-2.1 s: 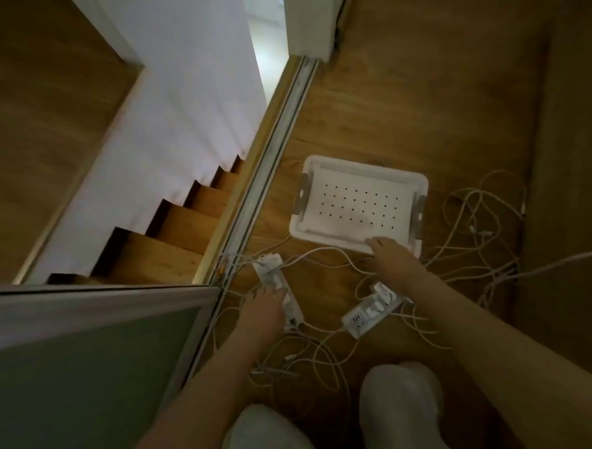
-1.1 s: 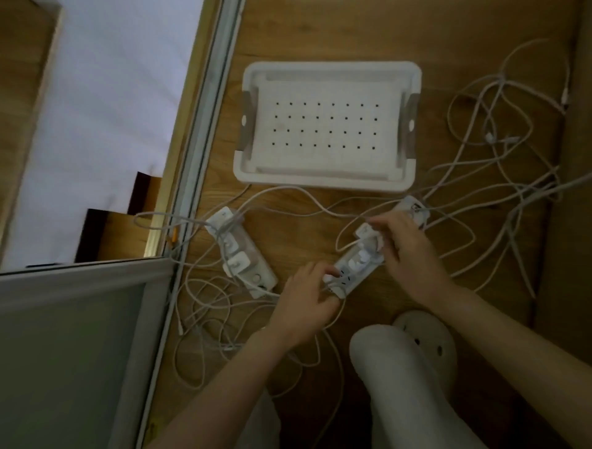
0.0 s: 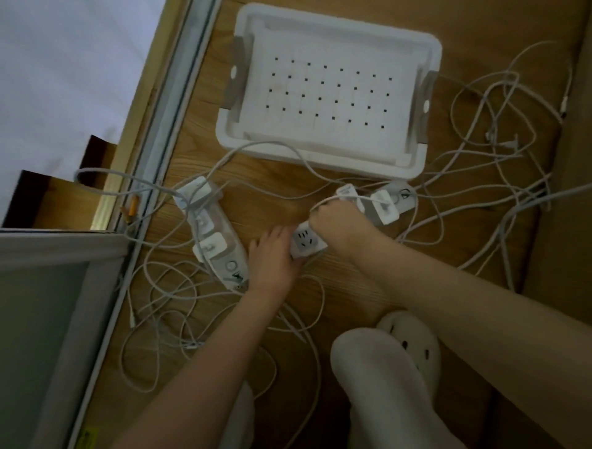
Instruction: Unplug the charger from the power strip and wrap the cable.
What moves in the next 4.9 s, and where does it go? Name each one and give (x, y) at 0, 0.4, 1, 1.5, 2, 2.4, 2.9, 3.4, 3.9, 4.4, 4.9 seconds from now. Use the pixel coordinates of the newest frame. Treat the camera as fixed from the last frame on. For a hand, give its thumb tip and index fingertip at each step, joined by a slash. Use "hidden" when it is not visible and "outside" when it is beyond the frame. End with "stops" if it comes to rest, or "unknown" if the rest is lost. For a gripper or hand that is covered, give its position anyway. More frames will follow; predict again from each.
white charger with cable: hidden hidden (323, 210) (355, 147) hidden hidden hidden hidden hidden hidden hidden
white power strip: (354, 218) (353, 217) (344, 231) (351, 252) stops
left hand: (309, 251)/(298, 221) (306, 246)/(295, 218) (300, 251)/(299, 236) (372, 142)/(397, 206) unknown
right hand: (324, 216)/(316, 216) (312, 224)/(310, 228) (307, 221)/(316, 198) (337, 163)/(342, 114) unknown

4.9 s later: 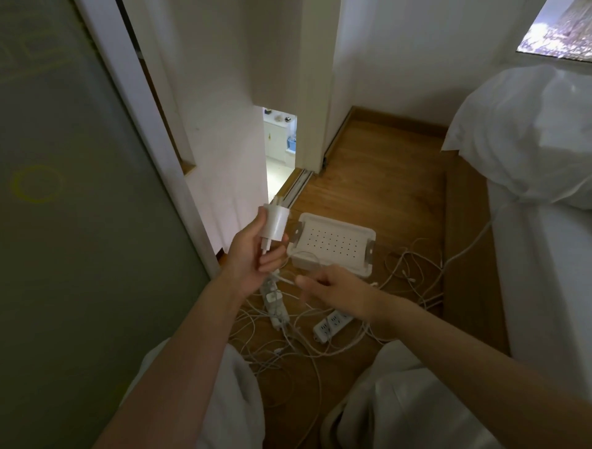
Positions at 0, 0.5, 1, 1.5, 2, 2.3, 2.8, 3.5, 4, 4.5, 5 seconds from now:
white charger with cable: (275, 222) (301, 254) (284, 241) (278, 229) (303, 261) (299, 255) (283, 235) (279, 232) (288, 268) (288, 245) (270, 232)
left hand: (267, 208)/(292, 220) (307, 246)/(311, 234) (286, 229)/(280, 232) (273, 217)/(290, 222) (311, 248)/(318, 247) (306, 250)/(306, 235) (284, 231)/(282, 222) (274, 224)/(289, 226) (292, 247)/(298, 259) (292, 237)/(291, 240) (269, 222)/(269, 225)
right hand: (293, 275)/(301, 305) (334, 225)/(343, 238) (302, 264)/(296, 267) (314, 316)/(307, 317) (332, 257)/(349, 271) (326, 233)/(343, 243) (317, 221)/(320, 239) (302, 300)/(293, 298) (333, 254)/(345, 272) (329, 218)/(333, 241) (289, 276)/(280, 265)

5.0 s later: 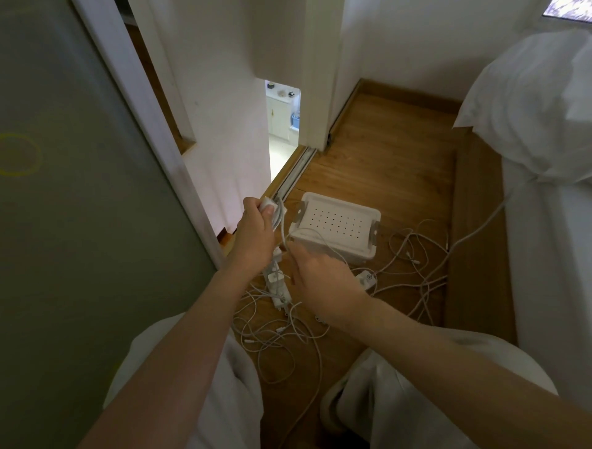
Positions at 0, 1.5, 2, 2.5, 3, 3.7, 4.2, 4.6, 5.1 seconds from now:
white charger with cable: (271, 211) (313, 232) (286, 222) (303, 243) (290, 239) (302, 246) (290, 223) (296, 217) (283, 217)
left hand: (270, 200)/(270, 204) (294, 211)/(318, 225) (276, 201)/(295, 221) (308, 214)/(306, 232) (296, 209)/(298, 225) (315, 235)/(310, 235) (294, 208)/(290, 211) (280, 197)/(304, 207) (274, 189)/(298, 202)
right hand: (290, 258)/(281, 246) (303, 234)/(313, 235) (296, 259)/(305, 272) (326, 252)/(339, 267) (351, 230)/(354, 244) (332, 215)/(334, 226) (300, 239)/(294, 243) (296, 302)/(292, 311) (344, 250)/(355, 265)

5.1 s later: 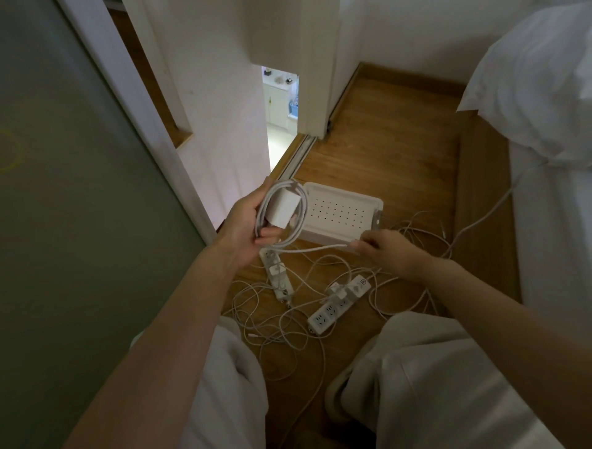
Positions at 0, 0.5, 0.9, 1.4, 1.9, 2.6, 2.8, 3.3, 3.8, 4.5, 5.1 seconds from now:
white charger with cable: (283, 209) (296, 226) (284, 207) (294, 208) (296, 221) (301, 249) (301, 240) (288, 223) (284, 230) (288, 233) (298, 244)
left hand: (273, 180)/(298, 193) (300, 205)/(302, 211) (282, 189)/(282, 190) (275, 191)/(303, 198) (293, 193)/(310, 211) (316, 221)/(319, 246) (312, 207)/(323, 242) (287, 187)/(301, 221) (290, 198)/(284, 223) (294, 199)/(290, 222) (310, 211)/(306, 235)
right hand: (348, 243)/(359, 258) (323, 199)/(335, 217) (295, 230)/(289, 239) (291, 271)/(288, 288) (334, 250)/(335, 260) (330, 235)/(341, 240) (337, 239)/(345, 249) (361, 248)/(355, 259) (379, 166)/(373, 169) (345, 233)/(352, 211) (325, 228)/(323, 230)

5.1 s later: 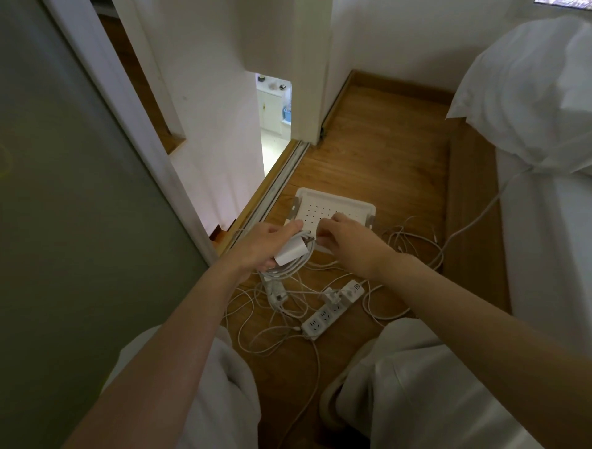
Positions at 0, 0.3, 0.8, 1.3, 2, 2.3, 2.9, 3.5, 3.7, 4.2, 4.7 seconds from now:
white charger with cable: (290, 251) (297, 246) (298, 227) (283, 214) (286, 223) (292, 243) (283, 215) (290, 216) (285, 225) (293, 259) (296, 256)
left hand: (302, 218)/(299, 241) (308, 217)/(316, 231) (310, 224)/(306, 214) (277, 198)/(275, 200) (280, 197)/(296, 214) (295, 216)/(304, 223) (279, 198)/(280, 197) (280, 200)/(299, 206) (275, 200)/(294, 212) (300, 222)/(299, 246) (296, 209)/(290, 224)
right hand: (318, 234)/(315, 236) (337, 222)/(324, 222) (331, 206)/(331, 215) (291, 243)/(285, 240) (312, 250)/(323, 265) (330, 219)/(342, 236) (300, 219)/(295, 234) (289, 269)/(286, 285) (314, 262)/(311, 279) (313, 239)/(307, 247) (312, 245)/(314, 260)

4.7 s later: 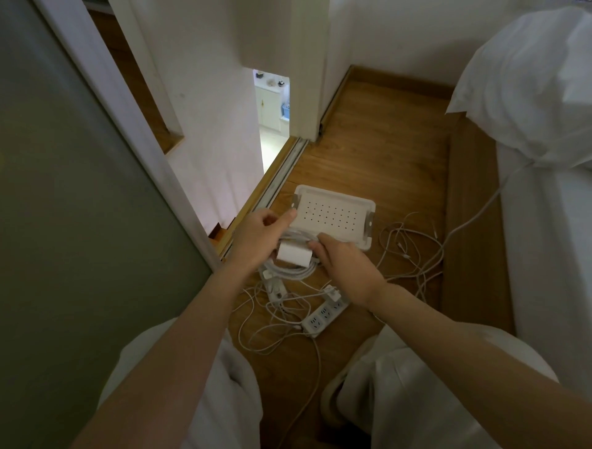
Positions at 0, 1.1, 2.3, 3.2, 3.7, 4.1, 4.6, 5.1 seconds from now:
white charger with cable: (294, 254) (292, 227) (306, 232) (302, 231) (309, 241) (308, 245) (312, 251) (299, 242)
left hand: (294, 207)/(288, 222) (291, 200)/(287, 201) (301, 204)/(316, 209) (296, 205)/(313, 212) (305, 216)/(314, 224) (305, 217)/(311, 224) (329, 229)/(314, 233) (302, 221)/(293, 219)
right hand: (310, 243)/(313, 258) (322, 243)/(315, 244) (336, 235)/(327, 240) (330, 231)/(323, 235) (335, 225)/(332, 217) (317, 240)/(316, 239) (355, 210)/(350, 214) (341, 224)/(332, 220)

